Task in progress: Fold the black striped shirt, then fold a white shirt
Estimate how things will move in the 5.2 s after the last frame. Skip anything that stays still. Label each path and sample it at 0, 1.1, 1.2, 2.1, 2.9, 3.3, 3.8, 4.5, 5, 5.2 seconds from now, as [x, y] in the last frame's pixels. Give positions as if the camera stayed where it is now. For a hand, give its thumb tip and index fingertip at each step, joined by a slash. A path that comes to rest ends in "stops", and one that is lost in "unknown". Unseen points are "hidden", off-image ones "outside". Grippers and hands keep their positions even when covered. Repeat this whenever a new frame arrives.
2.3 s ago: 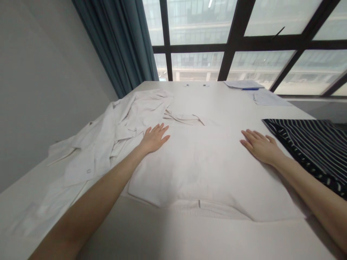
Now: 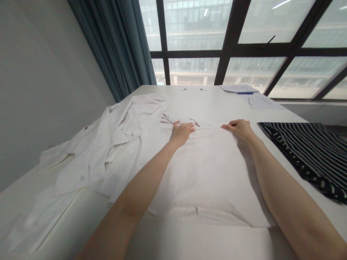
left hand: [193, 128]/[194, 130] [194, 129]/[195, 130] [194, 129]/[194, 130] [165, 129]/[164, 129] [197, 135]/[193, 127] [191, 137]/[188, 127] [177, 137]/[176, 127] [199, 177]/[198, 156] [200, 200]/[197, 160] [196, 210]/[200, 167]
right hand: [221, 124]/[229, 132] [226, 119]/[227, 125] [216, 122]/[215, 125] [203, 128]/[205, 130] [209, 131]/[202, 128] [211, 134]/[213, 126] [228, 136]/[230, 129] [204, 169]/[197, 154] [211, 206]/[199, 168] [214, 209]/[201, 171]

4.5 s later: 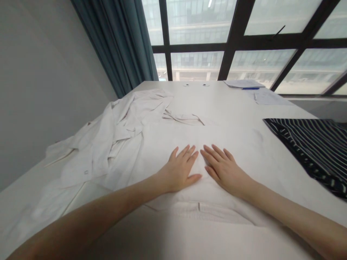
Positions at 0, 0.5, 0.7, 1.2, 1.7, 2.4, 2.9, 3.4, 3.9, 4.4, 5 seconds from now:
white garment with a straight hem: [203, 165] [203, 167] [203, 168] [204, 169] [204, 168] [213, 171] [248, 186] [199, 188] [199, 185] stops
left hand: [201, 174]/[201, 153] [202, 196]/[200, 156] [199, 206]/[202, 163] unknown
right hand: [207, 165]/[199, 151] [213, 202]/[202, 165] [216, 205]/[203, 167] [230, 217]/[213, 178] [257, 168]/[255, 154] [285, 159]/[277, 151] [320, 139]/[305, 129] [178, 168]/[167, 154] [193, 177]/[179, 176] [199, 239]/[174, 215] outside/[167, 242]

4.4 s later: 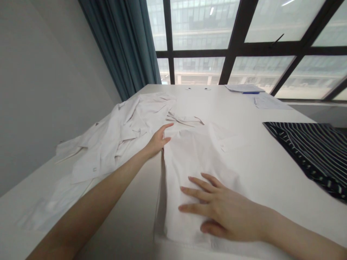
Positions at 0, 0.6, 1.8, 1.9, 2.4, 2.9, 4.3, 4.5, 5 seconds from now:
left hand: [172, 139]/[174, 125] [174, 141]/[179, 134] [174, 141]/[179, 134] [174, 140]/[178, 133] [171, 138]/[176, 132] [170, 163]/[168, 146] [190, 155]/[195, 145] [194, 155]/[195, 141] unknown
right hand: [202, 231]/[178, 209] [205, 251]/[172, 233] [178, 230]/[167, 221] [175, 224]/[164, 214] outside/[159, 224] [204, 171]/[193, 162] [214, 133]/[211, 127] [209, 132]/[206, 128] [211, 133]/[210, 127]

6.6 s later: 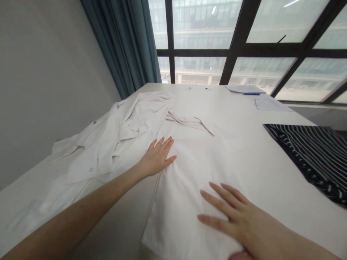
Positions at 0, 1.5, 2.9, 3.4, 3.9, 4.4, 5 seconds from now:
white garment with a straight hem: [198, 189] [199, 187] [200, 181] stops
left hand: [175, 156]/[173, 141] [180, 156]/[188, 148] [233, 246]/[251, 224] [232, 247]/[251, 221] [234, 246]/[251, 220] [247, 227]/[253, 198] [249, 245]/[266, 224]
right hand: outside/[201, 218] [210, 178]/[197, 170] [211, 145]/[209, 134] [207, 148]/[200, 140] [203, 146]/[197, 138] stops

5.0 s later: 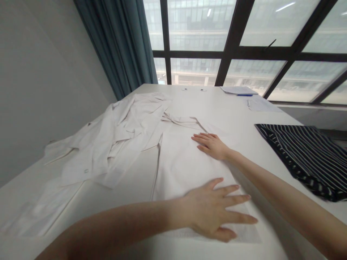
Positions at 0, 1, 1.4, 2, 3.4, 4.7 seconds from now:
left hand: [238, 237]/[254, 217] [172, 138]/[175, 136] [164, 139]/[165, 132] [165, 139]/[167, 132] [164, 132]/[157, 134] [163, 130]/[158, 135]
right hand: [198, 146]/[191, 138] [214, 135]/[209, 130] [215, 135]/[210, 131] [208, 136]/[208, 129] [211, 135]/[213, 124] [216, 130]/[216, 134]

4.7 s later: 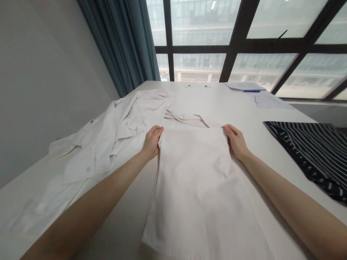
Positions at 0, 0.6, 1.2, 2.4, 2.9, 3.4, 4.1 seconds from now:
white garment with a straight hem: [200, 183] [200, 184] [199, 185] [199, 186] [199, 187] [194, 190] [192, 194]
left hand: [166, 128]/[161, 133] [164, 130]/[166, 127] [167, 130]/[169, 130] [173, 135]/[171, 126] [174, 139]/[175, 132] [187, 138]/[182, 145] [187, 136]/[182, 140]
right hand: [223, 128]/[222, 133] [222, 129]/[222, 132] [221, 129]/[222, 131] [214, 137]/[215, 130] [212, 137]/[211, 131] [203, 140]/[203, 129] [196, 150]/[193, 141]

